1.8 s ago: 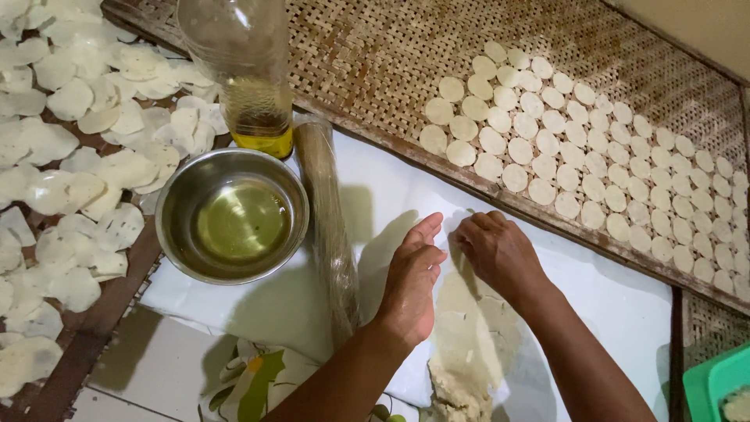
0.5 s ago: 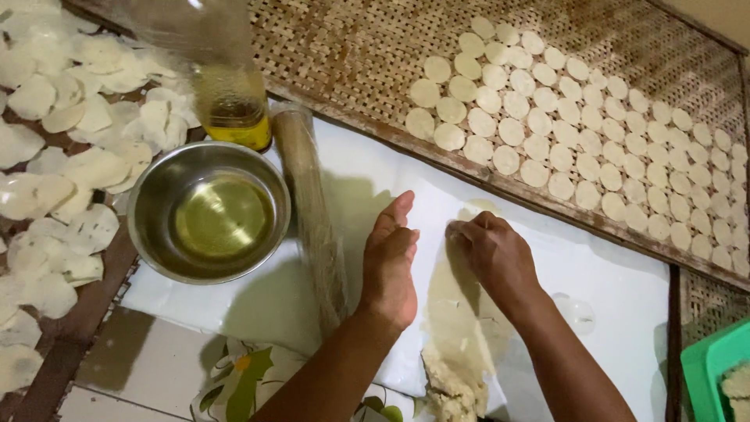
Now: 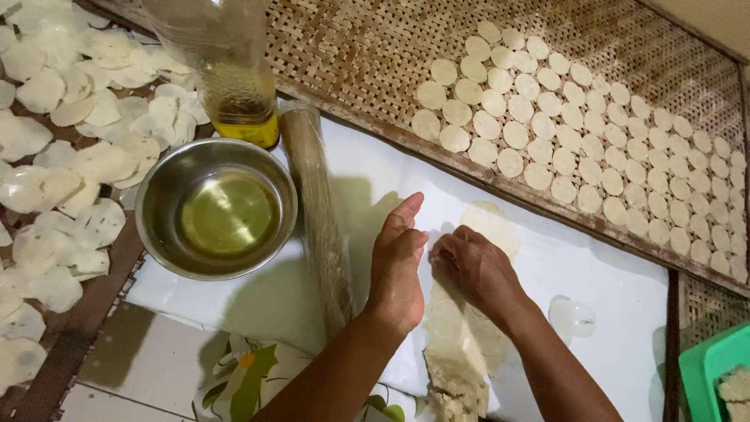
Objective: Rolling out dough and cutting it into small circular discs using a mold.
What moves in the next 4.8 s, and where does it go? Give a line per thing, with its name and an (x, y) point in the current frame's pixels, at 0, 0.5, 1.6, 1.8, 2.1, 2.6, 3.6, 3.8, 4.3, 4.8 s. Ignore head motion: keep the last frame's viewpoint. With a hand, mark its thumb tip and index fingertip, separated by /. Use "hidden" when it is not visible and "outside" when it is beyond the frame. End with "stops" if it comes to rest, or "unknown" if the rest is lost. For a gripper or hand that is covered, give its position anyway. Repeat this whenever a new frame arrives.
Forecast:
lump of leftover dough: (456, 390) (456, 390) (456, 390) (456, 390) (456, 390) (456, 390) (456, 390) (456, 390) (456, 390) (476, 391)
small dough scrap: hidden hidden hidden hidden hidden hidden (440, 295) (447, 285) (517, 403) hidden
left hand: (421, 234)/(419, 198) (422, 236)/(419, 198) (422, 236)/(419, 198) (423, 236)/(420, 198) (423, 236)/(421, 198) (424, 236)/(421, 197) (422, 233)/(420, 195) (425, 233)/(422, 196) (429, 233)/(425, 195) (439, 234)/(431, 199)
right hand: (438, 258)/(444, 251) (480, 241)/(475, 235) (465, 253)/(461, 244) (453, 260)/(450, 249) (444, 263)/(450, 259) (462, 257)/(456, 251) (453, 287)/(442, 284) (453, 288)/(445, 275) (510, 405)/(504, 396) (501, 404)/(481, 384)

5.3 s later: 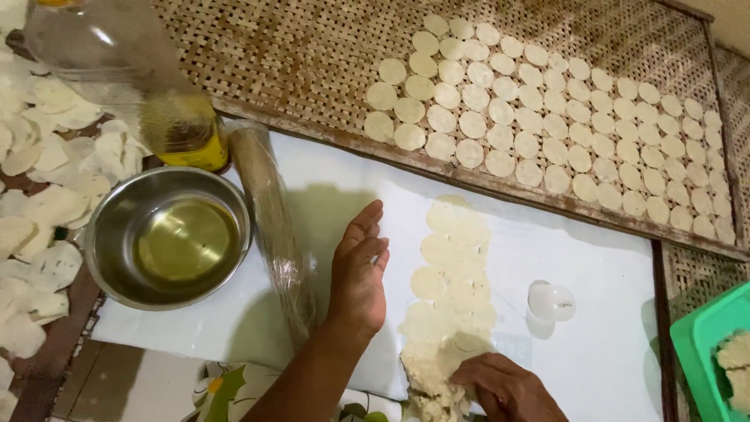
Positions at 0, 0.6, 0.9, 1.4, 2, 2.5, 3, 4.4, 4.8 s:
strip of dough trimming: hidden hidden hidden hidden hidden hidden hidden (484, 252) (503, 318)
right hand: (471, 385)/(457, 375) (490, 233)/(451, 215) (459, 207)/(420, 199) (461, 208)/(459, 195) (452, 211)/(451, 196) (455, 211)/(446, 200) (462, 212)/(447, 202) (502, 260)/(500, 253) (523, 316)/(521, 313)

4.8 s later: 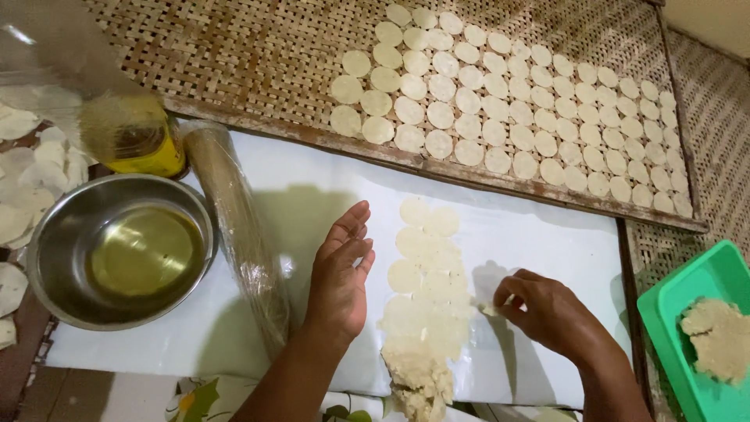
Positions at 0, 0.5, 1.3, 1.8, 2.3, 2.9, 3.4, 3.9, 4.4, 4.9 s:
strip of dough trimming: (486, 309) (483, 301) (475, 299) (475, 299) (475, 299) (475, 299) (475, 299) (475, 299) (478, 293) (480, 287)
left hand: (366, 238)/(365, 208) (364, 240)/(361, 207) (364, 245)/(361, 211) (365, 247)/(362, 212) (366, 247)/(363, 211) (364, 247)/(363, 210) (366, 249)/(364, 213) (372, 247)/(365, 210) (378, 244)/(373, 212) (379, 245)/(374, 212)
right hand: (505, 305)/(503, 302) (493, 290)/(492, 293) (447, 243)/(422, 229) (431, 241)/(430, 232) (438, 239)/(419, 225) (431, 267)/(429, 252) (445, 336)/(444, 325) (495, 342)/(494, 333) (481, 286)/(462, 270) (485, 284)/(487, 275)

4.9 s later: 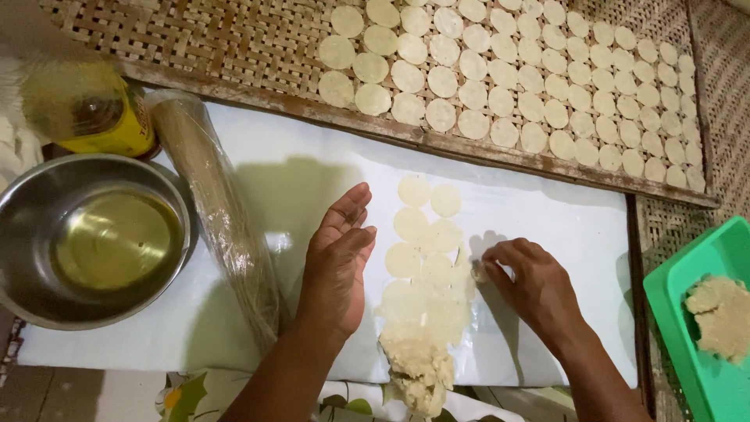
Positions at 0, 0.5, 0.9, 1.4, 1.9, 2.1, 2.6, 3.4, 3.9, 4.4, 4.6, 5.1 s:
strip of dough trimming: (479, 272) (470, 267) (473, 280) (484, 296) (487, 351) (463, 362) hidden hidden hidden hidden hidden hidden
right hand: (484, 267)/(486, 258) (473, 262)/(481, 260) (499, 274)/(489, 266) (497, 301)/(497, 289) (504, 365)/(483, 347) (489, 376)/(457, 357) (450, 359)/(432, 343) (420, 258)/(423, 249) (423, 262)/(423, 245) (435, 252)/(428, 240) (417, 268)/(412, 254) (522, 289)/(504, 286)

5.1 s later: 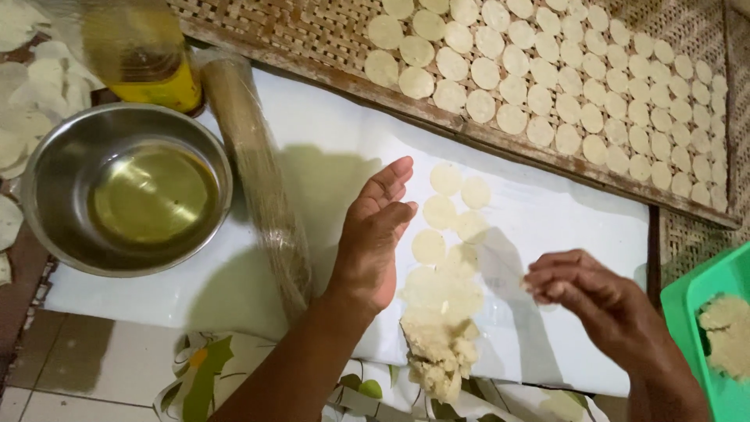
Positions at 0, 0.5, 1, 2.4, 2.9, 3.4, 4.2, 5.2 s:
left hand: (411, 206)/(409, 165) (420, 207)/(415, 165) (416, 207)/(409, 165) (422, 206)/(415, 166) (421, 208)/(414, 165) (422, 209)/(415, 166) (429, 213)/(422, 167) (430, 213)/(420, 167)
right hand: (555, 285)/(537, 281) (462, 360)/(462, 346) (482, 252)/(461, 225) (478, 346)/(469, 340) (458, 281)/(444, 266) (456, 281)/(459, 270) (490, 379)/(467, 361) (435, 299)/(416, 284)

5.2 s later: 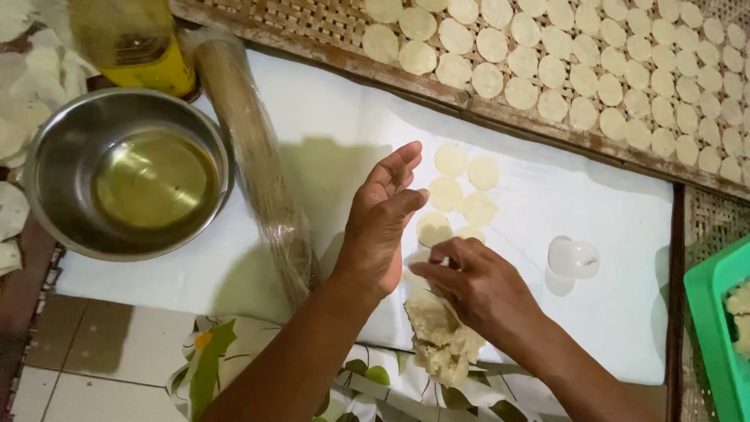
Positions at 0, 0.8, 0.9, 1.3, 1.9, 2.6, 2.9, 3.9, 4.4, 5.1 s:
round dough disc: (474, 276) (474, 276) (474, 276) (474, 276) (474, 276) (474, 276) (476, 276) (484, 276) (483, 276) (491, 251)
left hand: (423, 196)/(415, 149) (424, 197)/(418, 148) (426, 197)/(419, 148) (431, 199)/(423, 151) (434, 200)/(427, 151) (438, 201)/(431, 153) (438, 200)/(432, 153) (444, 204)/(433, 158) (449, 206)/(437, 159) (460, 211)/(474, 189)
right hand: (434, 286)/(413, 270) (459, 349)/(454, 332) (456, 353)/(451, 336) (442, 304)/(435, 292) (426, 304)/(426, 292) (435, 316)/(431, 303) (473, 287)/(460, 285) (502, 303)/(494, 285) (491, 296)/(486, 282) (519, 245)/(510, 240)

